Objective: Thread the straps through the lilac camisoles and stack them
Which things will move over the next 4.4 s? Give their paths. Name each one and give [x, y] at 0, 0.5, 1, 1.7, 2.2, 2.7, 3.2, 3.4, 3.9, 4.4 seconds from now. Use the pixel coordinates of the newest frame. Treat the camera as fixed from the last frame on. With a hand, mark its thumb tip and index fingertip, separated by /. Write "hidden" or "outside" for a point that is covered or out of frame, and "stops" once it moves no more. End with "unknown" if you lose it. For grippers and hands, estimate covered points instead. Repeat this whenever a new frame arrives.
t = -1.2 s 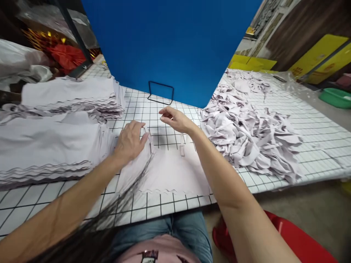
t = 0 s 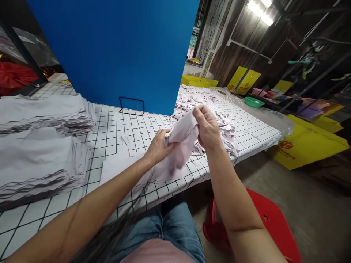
lilac camisole: [184, 139] [159, 157] [148, 163] [159, 145] [153, 144] [176, 141] [180, 158] [168, 158] [156, 144] [155, 148]
left hand: [179, 142]/[175, 135] [145, 134]/[152, 136] [144, 159]/[139, 150] [128, 138]/[133, 138] [117, 140]/[128, 141] [140, 149]/[141, 152] [168, 161]/[173, 163] [152, 141]/[157, 145] [144, 127]/[155, 129] [145, 146]/[145, 146]
right hand: [194, 107]/[191, 114] [174, 131]/[176, 135] [154, 151]/[162, 140] [181, 128]/[177, 124] [188, 128]/[179, 129] [206, 120]/[191, 120] unknown

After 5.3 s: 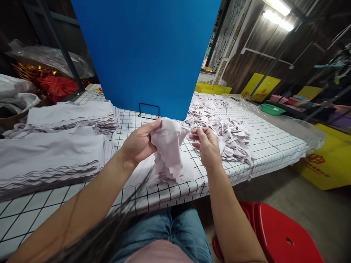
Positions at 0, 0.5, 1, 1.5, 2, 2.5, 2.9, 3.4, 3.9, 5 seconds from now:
lilac camisole: [169, 148] [166, 147] [176, 148] [182, 155] [161, 153] [162, 164] [160, 165] [161, 170] [165, 167] [164, 166]
left hand: [161, 120]/[166, 124] [168, 123]/[168, 123] [170, 128]/[168, 127] [181, 123]/[174, 126] [140, 129]/[135, 131] [140, 164]/[135, 166] [133, 172]/[131, 172] [170, 163]/[168, 157] [166, 171]/[166, 174] [150, 173]/[149, 169]
right hand: [200, 128]/[197, 132] [184, 137]/[181, 137] [201, 118]/[199, 125] [188, 129]/[181, 123] [186, 138]/[185, 135] [188, 169]/[188, 171] [188, 171]/[189, 171] [178, 162]/[181, 163] [172, 162]/[173, 169] [180, 152]/[180, 159]

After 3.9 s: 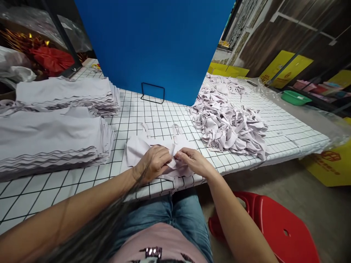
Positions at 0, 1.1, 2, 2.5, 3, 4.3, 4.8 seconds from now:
lilac camisole: [169, 158] [168, 158] [179, 150] [171, 177] [165, 187] [163, 182] [157, 171]
left hand: [170, 162]/[169, 165] [152, 165]/[151, 160] [147, 156]/[138, 163] unknown
right hand: [177, 153]/[177, 160] [187, 144]/[187, 151] [220, 115]/[214, 124] [204, 170]/[208, 171] [202, 183]/[202, 184] [206, 169]/[198, 174] [204, 162]/[193, 163]

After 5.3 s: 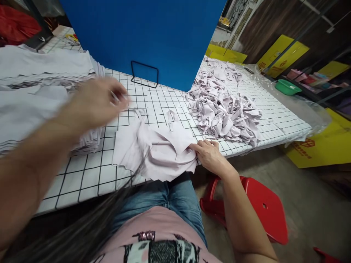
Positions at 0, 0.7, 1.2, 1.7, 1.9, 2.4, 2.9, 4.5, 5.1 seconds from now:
lilac camisole: [162, 155] [168, 159] [165, 155] [158, 147] [156, 145] [166, 150] [171, 154] [170, 95] [161, 135]
left hand: [146, 116]/[143, 115] [182, 130]/[181, 132] [155, 130]/[147, 126] unknown
right hand: [200, 151]/[189, 148] [199, 152]/[189, 148] [200, 155]/[190, 153] [201, 135]/[200, 131] [194, 149]/[197, 156] [204, 157]/[206, 163] [209, 159]/[209, 164] [210, 80]/[208, 80] [195, 139]/[195, 139]

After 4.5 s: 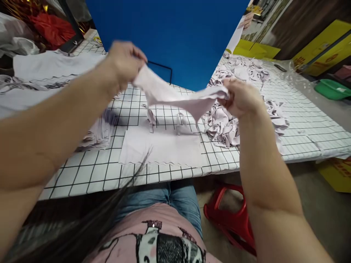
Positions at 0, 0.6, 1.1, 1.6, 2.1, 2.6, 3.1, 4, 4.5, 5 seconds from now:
lilac camisole: [178, 99] [167, 138] [163, 144] [166, 147] [160, 142] stops
right hand: [224, 84]/[222, 84] [201, 146]/[202, 146] [200, 154]/[198, 155] [197, 160]/[193, 155] [193, 120]/[193, 122] [187, 113]/[190, 115] [201, 110]/[199, 97] [205, 144]/[204, 151] [202, 120]/[193, 117] [200, 118]/[193, 115]

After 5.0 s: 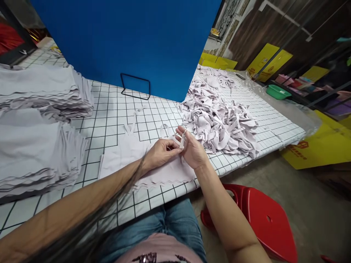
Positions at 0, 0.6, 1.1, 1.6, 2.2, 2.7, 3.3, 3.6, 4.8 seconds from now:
lilac camisole: [148, 161] [149, 164] [151, 163] [150, 163] [150, 165] stops
left hand: [183, 150]/[181, 153] [171, 150]/[172, 153] [172, 147]/[170, 150] [172, 145]/[169, 147] [167, 153]/[164, 149] [168, 152]/[167, 153] [168, 153]/[167, 154] [168, 153]/[167, 154] [168, 153]/[164, 154]
right hand: [185, 131]/[178, 127] [173, 147]/[168, 144] [176, 141]/[175, 144] [174, 138]/[175, 144] [173, 143]/[173, 145] [172, 148]/[171, 150] [172, 147]/[171, 147] [171, 150]/[171, 151] [170, 147]/[167, 142]

